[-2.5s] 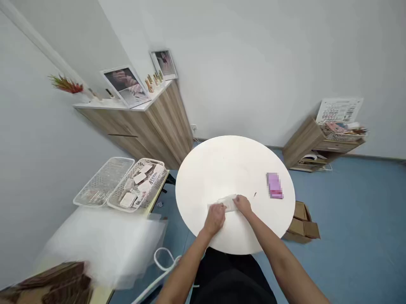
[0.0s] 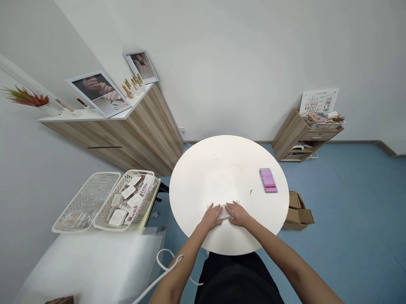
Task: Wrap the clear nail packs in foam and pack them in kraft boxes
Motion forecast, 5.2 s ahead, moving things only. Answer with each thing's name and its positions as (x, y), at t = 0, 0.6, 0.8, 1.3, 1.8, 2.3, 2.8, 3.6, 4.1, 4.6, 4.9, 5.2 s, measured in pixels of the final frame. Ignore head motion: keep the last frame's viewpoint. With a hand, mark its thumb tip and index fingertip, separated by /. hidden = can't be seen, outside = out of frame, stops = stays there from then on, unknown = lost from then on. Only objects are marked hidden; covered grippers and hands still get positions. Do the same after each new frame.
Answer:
white foam-wrapped nail pack: (224, 212) (222, 204) (222, 203) (224, 202) (229, 209) (226, 200) (232, 201) (229, 204) (228, 206) (223, 210) (222, 210) (229, 209)
left hand: (221, 220)/(225, 209) (216, 202)/(221, 198) (216, 207)/(221, 197) (218, 209)/(223, 199) (226, 213)/(229, 210) (220, 199)/(223, 194) (224, 208)/(230, 198) (229, 221)/(234, 209) (228, 221)/(234, 208) (214, 213)/(210, 205) (217, 213)/(216, 213) (226, 212)/(227, 212)
right hand: (230, 220)/(225, 208) (227, 201)/(223, 199) (227, 199)/(224, 197) (230, 209)/(225, 200) (235, 208)/(233, 208) (231, 198)/(228, 195) (241, 199)/(245, 196) (237, 209)/(237, 202) (238, 207)/(237, 204) (227, 223)/(228, 206) (229, 219)/(227, 208) (239, 216)/(229, 208)

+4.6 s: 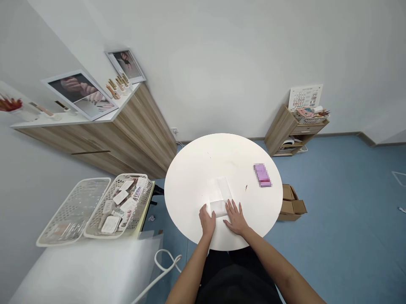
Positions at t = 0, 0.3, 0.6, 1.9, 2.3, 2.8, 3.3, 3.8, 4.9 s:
white foam-wrapped nail pack: (219, 207) (219, 207) (225, 206) (226, 202) (223, 194) (223, 189) (220, 181) (222, 180) hidden
left hand: (212, 211)/(207, 203) (215, 210)/(213, 211) (223, 209)/(224, 209) (224, 210)/(228, 202) (222, 191)/(223, 188) (221, 197)/(223, 189) (219, 195)/(222, 182) (200, 219)/(201, 208) outside
right hand: (224, 220)/(224, 203) (226, 216)/(224, 205) (236, 211)/(226, 205) (235, 202)/(225, 194) (235, 198)/(229, 188) (229, 197)/(222, 192) (226, 185)/(220, 182) (220, 191)/(212, 185) outside

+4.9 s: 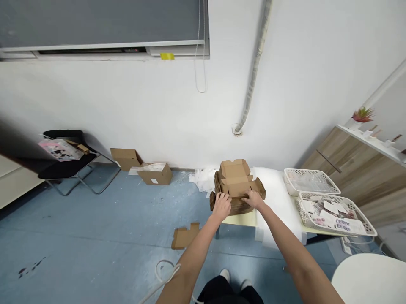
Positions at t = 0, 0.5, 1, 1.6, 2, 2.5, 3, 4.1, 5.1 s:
kraft cardboard mailer box: (237, 182) (237, 178) (241, 170) (384, 228) outside outside outside outside outside
left hand: (230, 203)/(233, 202) (233, 199)/(230, 185) (231, 184)/(236, 184) (327, 227)/(344, 227) outside outside outside outside outside
right hand: (243, 198)/(243, 195) (247, 194)/(242, 191) (252, 183)/(245, 181) (374, 248)/(358, 232) outside outside outside outside outside

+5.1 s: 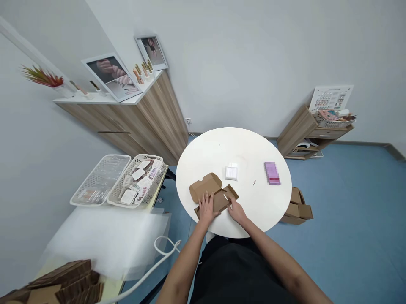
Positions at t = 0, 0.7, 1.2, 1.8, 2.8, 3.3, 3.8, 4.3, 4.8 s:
left hand: (219, 212)/(213, 193) (220, 213)/(213, 193) (221, 213)/(213, 193) (219, 214)/(215, 193) (202, 208)/(193, 198) (202, 208)/(194, 200) (200, 202)/(198, 191) (199, 201)/(199, 189) (191, 200)/(195, 201)
right hand: (229, 207)/(227, 196) (232, 190)/(231, 199) (223, 200)/(227, 198) (226, 199)/(226, 196) (216, 211)/(214, 187) stops

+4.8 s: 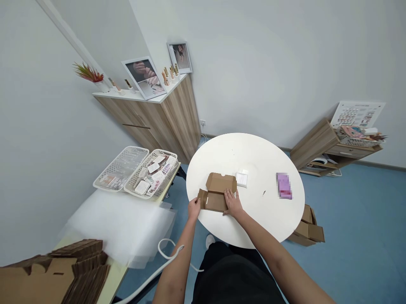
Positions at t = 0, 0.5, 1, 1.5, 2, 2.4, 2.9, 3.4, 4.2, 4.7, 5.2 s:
white foam-wrapped nail pack: (242, 179) (242, 179) (242, 179) (240, 177) (241, 183) (248, 176) (233, 198) (236, 195) (235, 197) (235, 197) hidden
kraft cardboard mailer box: (218, 195) (220, 194) (218, 193) (217, 190) (218, 191) (226, 189) (232, 189) (235, 186) (235, 188) (237, 199) (236, 202)
left hand: (200, 199)/(203, 201) (210, 200)/(208, 200) (207, 200)/(208, 195) (221, 204)/(214, 188) (221, 207)/(213, 188) (231, 204)/(220, 187) (237, 204)/(228, 187) (234, 194)/(231, 188) (225, 176)/(224, 173) (223, 195)/(228, 189) (224, 216)/(226, 198)
right hand: (223, 215)/(223, 191) (223, 215)/(223, 191) (223, 214)/(222, 190) (234, 183)/(236, 172) (240, 181)/(242, 175) (249, 175)/(252, 175) (236, 197)/(238, 194) (250, 178)/(251, 179) (247, 176)/(247, 172) (254, 198)/(246, 191) (253, 216)/(247, 199)

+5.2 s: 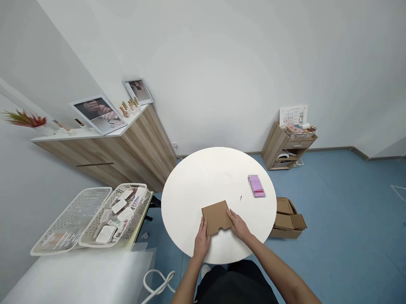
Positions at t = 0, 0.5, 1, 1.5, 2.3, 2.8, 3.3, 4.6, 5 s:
kraft cardboard mailer box: (216, 217) (215, 213) (212, 207) (212, 208) (211, 210) (211, 211) (253, 213) (287, 214) (286, 214)
left hand: (208, 235)/(206, 216) (205, 225)/(204, 217) (197, 209)/(198, 204) unknown
right hand: (235, 226)/(227, 210) (227, 219)/(224, 207) (223, 198)/(223, 207) (225, 203)/(221, 203) (225, 212)/(220, 201) (224, 216)/(221, 208) (273, 230)/(266, 214) (293, 218)/(291, 214) (295, 220)/(293, 219)

